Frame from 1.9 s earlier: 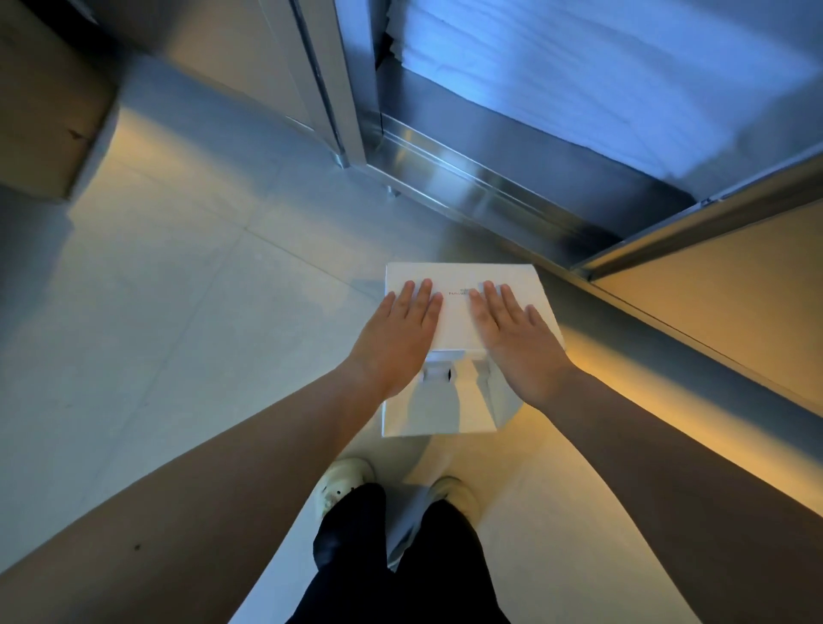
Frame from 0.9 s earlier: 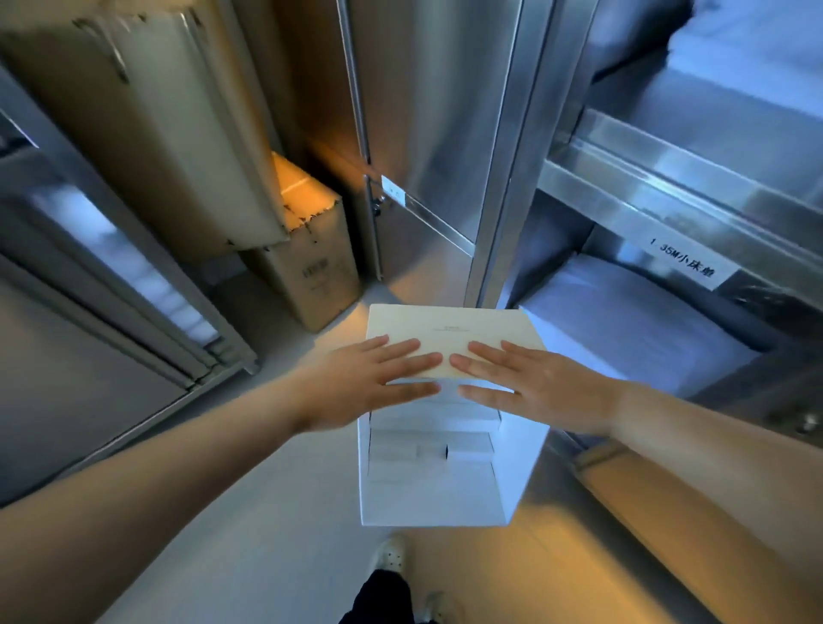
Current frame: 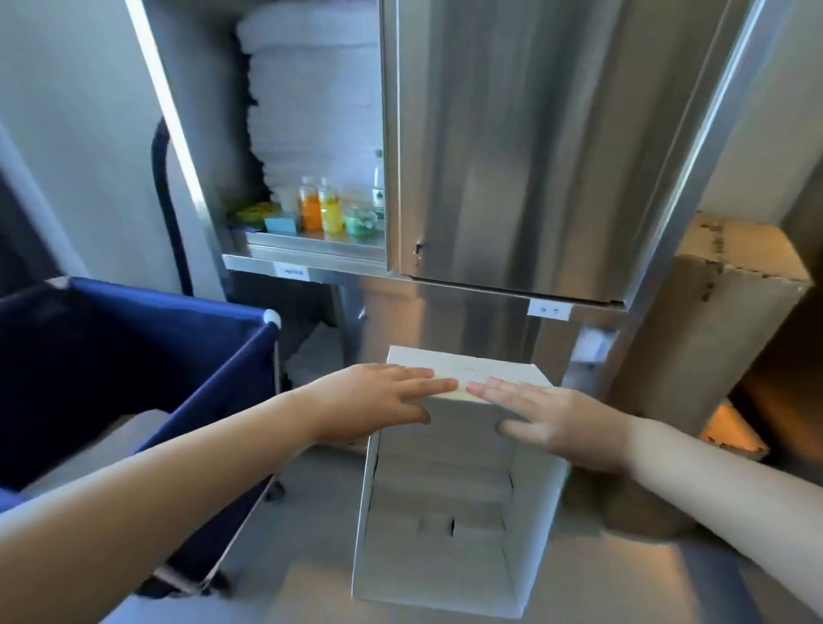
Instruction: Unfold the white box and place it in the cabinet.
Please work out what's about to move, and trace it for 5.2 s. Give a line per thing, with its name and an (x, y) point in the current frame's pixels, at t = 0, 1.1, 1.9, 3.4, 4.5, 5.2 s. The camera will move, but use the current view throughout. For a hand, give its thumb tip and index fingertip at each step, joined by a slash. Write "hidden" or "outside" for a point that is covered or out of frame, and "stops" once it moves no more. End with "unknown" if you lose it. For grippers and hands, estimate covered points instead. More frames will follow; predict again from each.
white cardboard box: (453, 482) (299, 290) (297, 276) (306, 269) (284, 269) (274, 264)
left hand: (392, 406)/(432, 410) (259, 261)/(280, 255) (276, 239)/(299, 237) (312, 233)/(322, 217) (274, 233)/(292, 217) (308, 278)/(309, 272)
right hand: (508, 422)/(506, 420) (340, 255)/(332, 251) (343, 238)/(330, 241) (343, 236)/(332, 211) (321, 225)/(328, 224) (320, 259)/(342, 254)

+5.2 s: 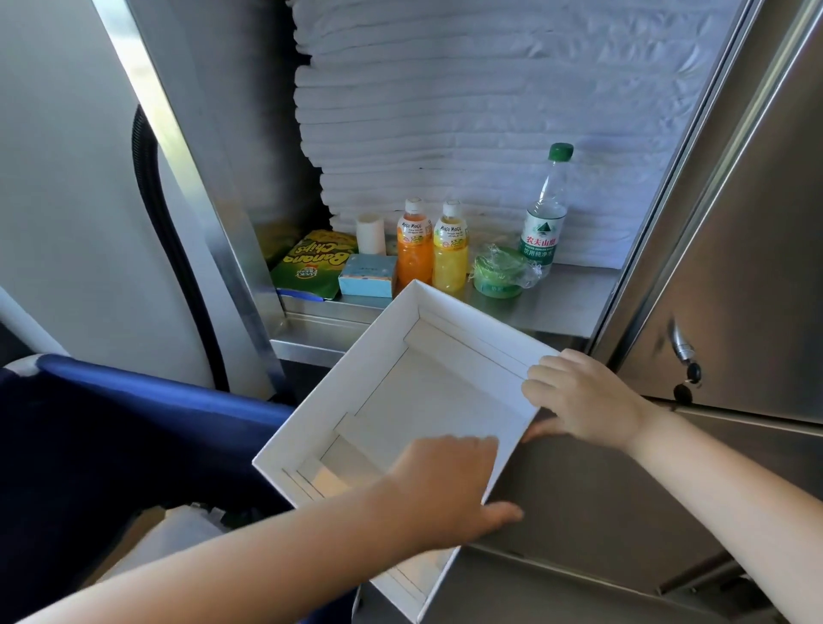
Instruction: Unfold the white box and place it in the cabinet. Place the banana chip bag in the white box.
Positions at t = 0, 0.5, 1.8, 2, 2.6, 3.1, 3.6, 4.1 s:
white cardboard box: (409, 431) (398, 416) (410, 356) (405, 351) (413, 332) (409, 313) (406, 300) (410, 296)
left hand: (513, 498)/(487, 448) (396, 479)/(418, 463) (358, 393)/(376, 313) (384, 327)/(383, 260) (385, 301)/(397, 254) (380, 270)/(392, 253) (348, 253)/(325, 232) (348, 257)/(311, 236)
right hand: (511, 422)/(547, 399) (481, 440)/(530, 425) (458, 328)/(462, 264) (459, 324)/(460, 261) (462, 307)/(444, 251) (456, 281)/(431, 254) stops

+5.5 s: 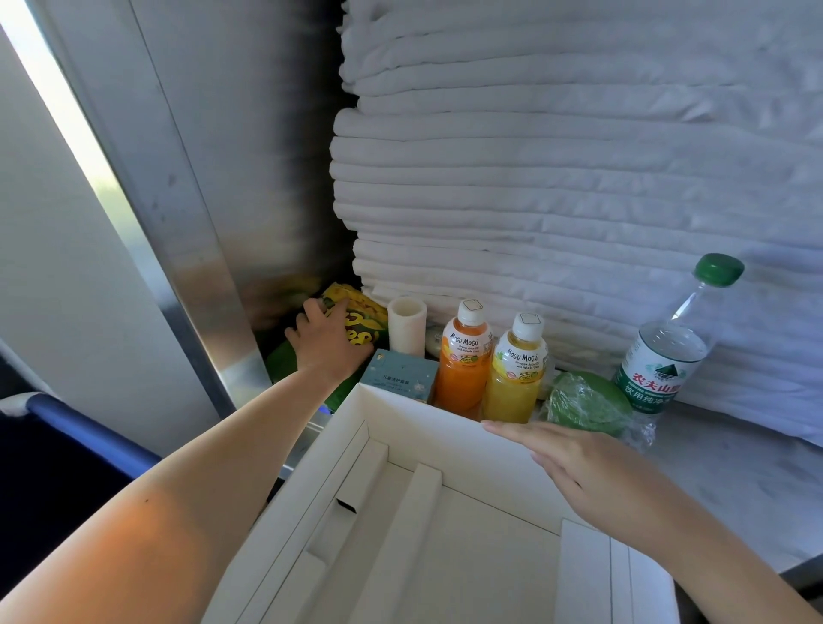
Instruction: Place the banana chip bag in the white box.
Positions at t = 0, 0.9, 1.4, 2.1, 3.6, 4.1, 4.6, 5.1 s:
white cardboard box: (444, 528) (446, 542) (460, 603) stops
green banana chips bag: (329, 341) (353, 283) (397, 446) (413, 564) outside outside outside outside
left hand: (373, 342)/(342, 298) (410, 296)/(372, 223) (456, 469)/(434, 353) (478, 600)/(454, 464) outside outside/(528, 609) outside/(528, 601) outside/(510, 616)
right hand: (526, 449)/(481, 419) (524, 451)/(481, 433) (548, 440)/(539, 402) (519, 606)/(454, 435) (544, 556)/(452, 528) (536, 548)/(492, 515) (560, 563)/(513, 523) (496, 524)/(475, 514)

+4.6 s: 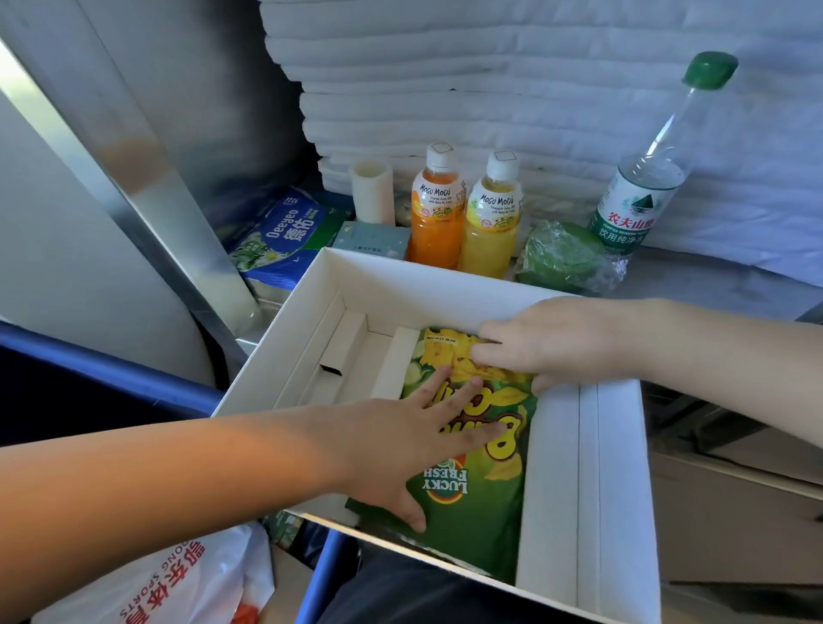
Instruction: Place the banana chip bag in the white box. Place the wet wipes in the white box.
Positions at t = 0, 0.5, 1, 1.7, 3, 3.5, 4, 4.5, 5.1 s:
white cardboard box: (450, 425) (450, 425) (450, 425) (450, 425) (450, 425) (450, 425) (450, 425) (424, 396) (429, 386)
green banana chips bag: (453, 444) (461, 454) (453, 445) (454, 449) (429, 459) (445, 457) (456, 407) stops
blue wet wipes pack: (285, 238) (285, 238) (285, 238) (285, 238) (285, 238) (285, 238) (285, 238) (285, 238) (290, 216)
left hand: (426, 519)/(508, 416) (414, 521)/(492, 435) (414, 510)/(471, 410) (379, 491)/(437, 447) (376, 482)/(426, 462) (411, 497)/(466, 463) (368, 328)/(379, 246) (359, 249)/(361, 209) (330, 248)/(292, 208)
right hand: (535, 392)/(492, 363) (477, 363)/(457, 359) (519, 421)/(485, 396) (514, 423)/(474, 394) (478, 418)/(420, 385) (493, 422)/(440, 374) (489, 338)/(455, 265) (483, 338)/(459, 262) (481, 336)/(450, 270)

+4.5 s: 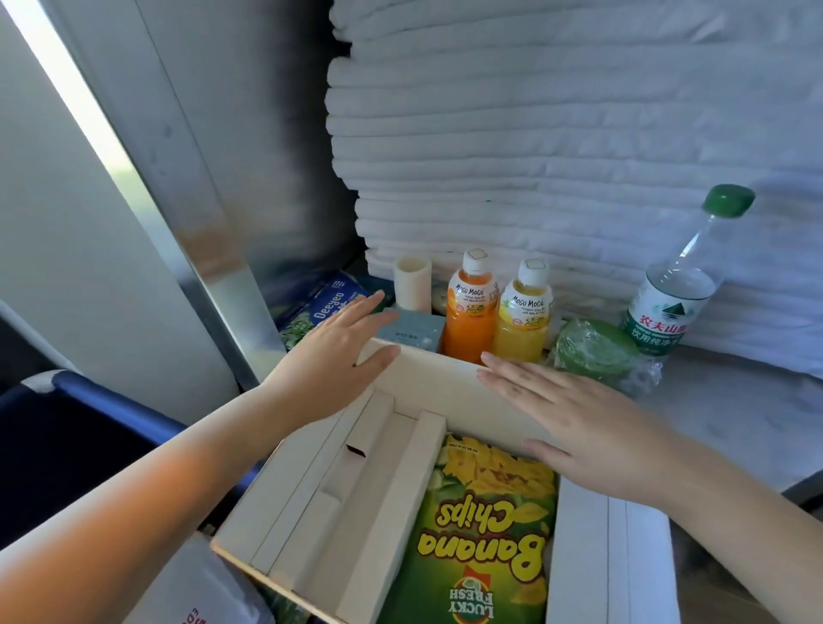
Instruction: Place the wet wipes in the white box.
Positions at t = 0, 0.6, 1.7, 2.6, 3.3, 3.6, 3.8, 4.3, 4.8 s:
white cardboard box: (450, 495) (456, 485) (451, 472) (459, 505) stops
blue wet wipes pack: (321, 306) (336, 304) (343, 280) (448, 367) (464, 490) (475, 531) (481, 541) stops
left hand: (397, 343)/(401, 304) (369, 329)/(339, 291) (367, 296)/(322, 263) (480, 424)/(443, 304) (504, 557)/(473, 414) (524, 584)/(495, 460) (529, 592)/(507, 478) outside/(531, 553) outside/(537, 610)
right hand: (512, 438)/(489, 364) (510, 435)/(481, 370) (509, 434)/(485, 365) (515, 403)/(488, 357) (526, 505)/(479, 465) (527, 518)/(479, 493) (531, 528)/(485, 488) (531, 507)/(494, 495) (539, 523)/(518, 523)

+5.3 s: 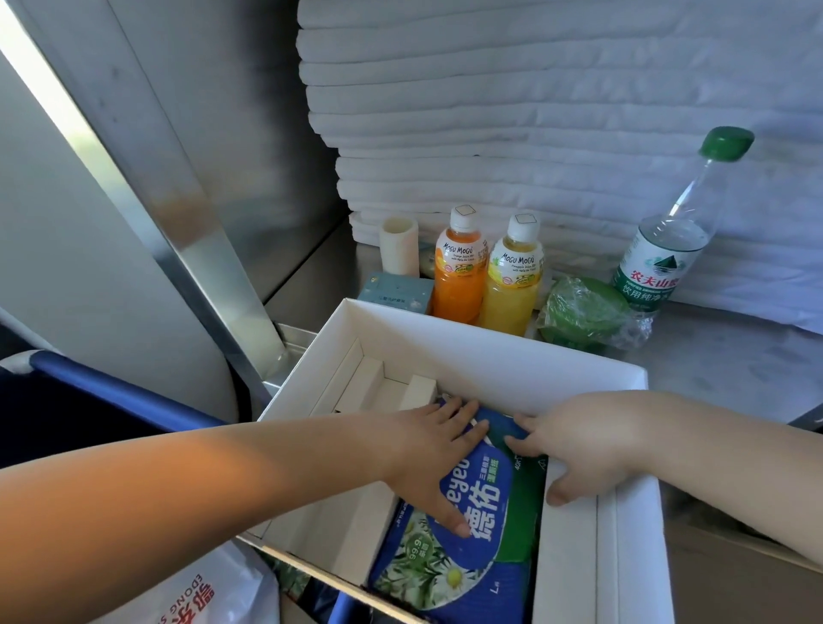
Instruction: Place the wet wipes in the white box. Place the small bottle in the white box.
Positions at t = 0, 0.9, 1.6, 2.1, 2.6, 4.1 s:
blue wet wipes pack: (463, 515) (465, 520) (457, 520) (464, 493) stops
small white cylindrical bottle: (399, 246) (399, 246) (399, 246) (399, 246) (399, 246) (356, 236)
left hand: (466, 524)/(487, 412) (427, 576)/(499, 456) (447, 521)/(487, 409) (418, 388)/(429, 302) (420, 369)/(430, 288) (358, 218)/(359, 188)
right hand: (540, 494)/(497, 436) (530, 529)/(520, 503) (512, 478)/(482, 435) (522, 391)/(491, 315) (518, 391)/(494, 317) (486, 269)/(469, 220)

